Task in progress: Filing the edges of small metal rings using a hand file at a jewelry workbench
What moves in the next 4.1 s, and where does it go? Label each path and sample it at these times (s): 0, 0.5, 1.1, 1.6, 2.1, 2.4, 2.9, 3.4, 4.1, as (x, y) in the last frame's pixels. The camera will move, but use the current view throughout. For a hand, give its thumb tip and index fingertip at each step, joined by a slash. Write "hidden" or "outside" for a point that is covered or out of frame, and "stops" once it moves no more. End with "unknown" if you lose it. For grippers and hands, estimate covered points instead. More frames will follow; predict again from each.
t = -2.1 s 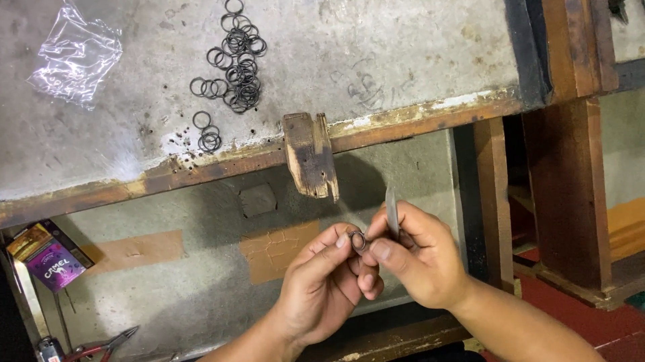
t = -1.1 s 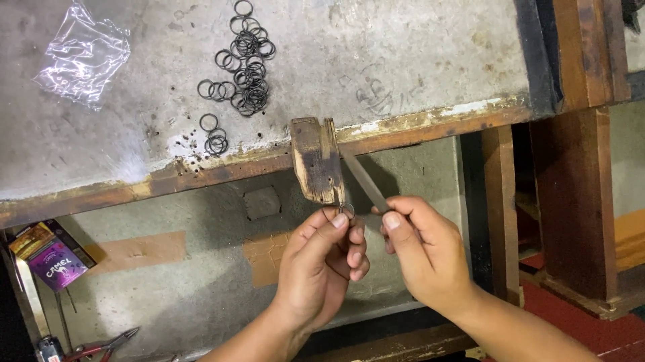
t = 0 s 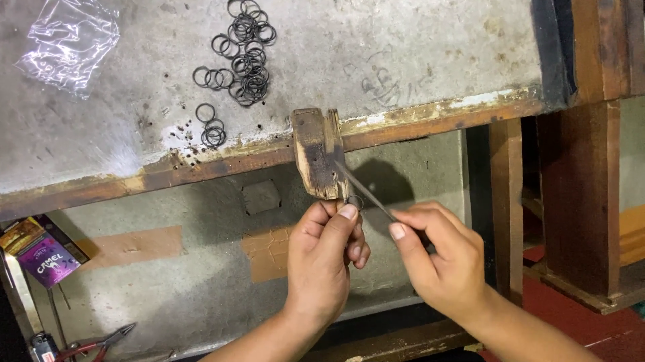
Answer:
flat pointed metal hand file: (370, 196) (340, 183) (339, 185) (338, 187) (377, 201) (356, 195) (353, 196) (344, 190) (378, 199)
right hand: (396, 229)/(389, 217) (372, 208)/(372, 207) (373, 208)/(375, 208) (372, 208)/(373, 205) (399, 220)/(402, 217) (385, 213)/(386, 210) (380, 212)/(385, 210) (375, 209)/(377, 206) (399, 218)/(403, 214)

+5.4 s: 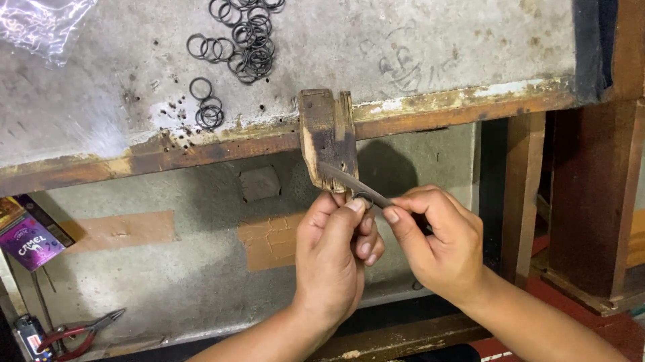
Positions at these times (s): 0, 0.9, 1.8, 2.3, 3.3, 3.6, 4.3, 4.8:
flat pointed metal hand file: (361, 188) (394, 215) (400, 213) (395, 207) (368, 188) (358, 189) (359, 173) (345, 174)
right hand: (392, 211)/(394, 208) (418, 238)/(419, 234) (427, 233)/(435, 228) (422, 226)/(429, 221) (403, 210)/(407, 208) (393, 204)/(398, 208) (395, 195)/(404, 192) (383, 195)/(393, 197)

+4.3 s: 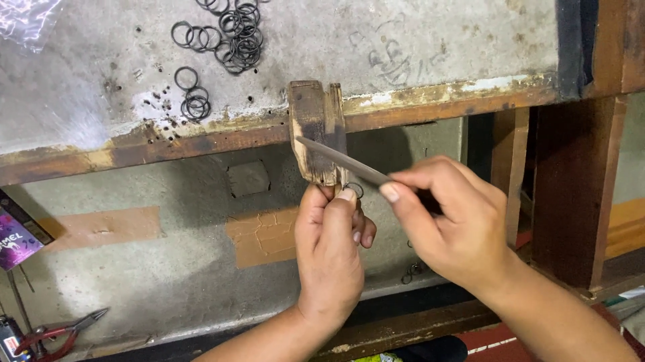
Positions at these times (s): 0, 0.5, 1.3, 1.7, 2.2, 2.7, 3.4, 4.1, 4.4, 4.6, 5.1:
flat pointed metal hand file: (351, 165) (337, 166) (375, 184) (382, 197) (387, 202) (377, 192) (359, 184) (344, 160) (363, 186) (341, 163) (341, 156)
right hand: (387, 187)/(395, 184) (374, 187)/(385, 189) (403, 207)/(404, 203) (410, 218)/(415, 215) (414, 223)/(421, 220) (409, 216)/(415, 213) (390, 205)/(395, 206) (380, 187)/(388, 187) (394, 207)/(399, 205) (375, 185)/(380, 185) (373, 181)/(382, 185)

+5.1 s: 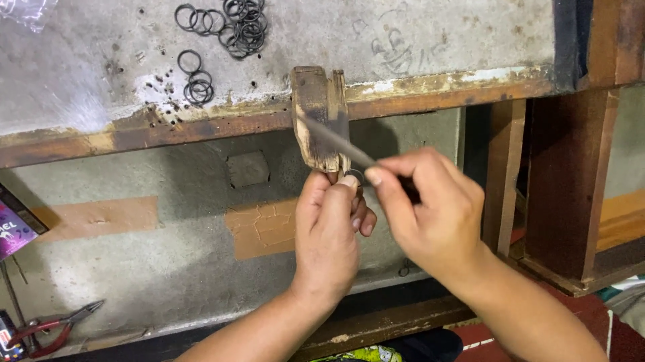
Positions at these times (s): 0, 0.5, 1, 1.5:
flat pointed metal hand file: (343, 146) (401, 196) (445, 227) (445, 241)
small dark metal ring: (354, 179) (383, 227) (425, 264) (429, 280)
left hand: (351, 183)/(350, 195) (375, 232)/(377, 223) (416, 283)/(415, 265) (423, 300)/(418, 283)
right hand: (374, 170)/(383, 175) (393, 230)/(392, 221) (426, 255)/(417, 248) (431, 269)/(417, 266)

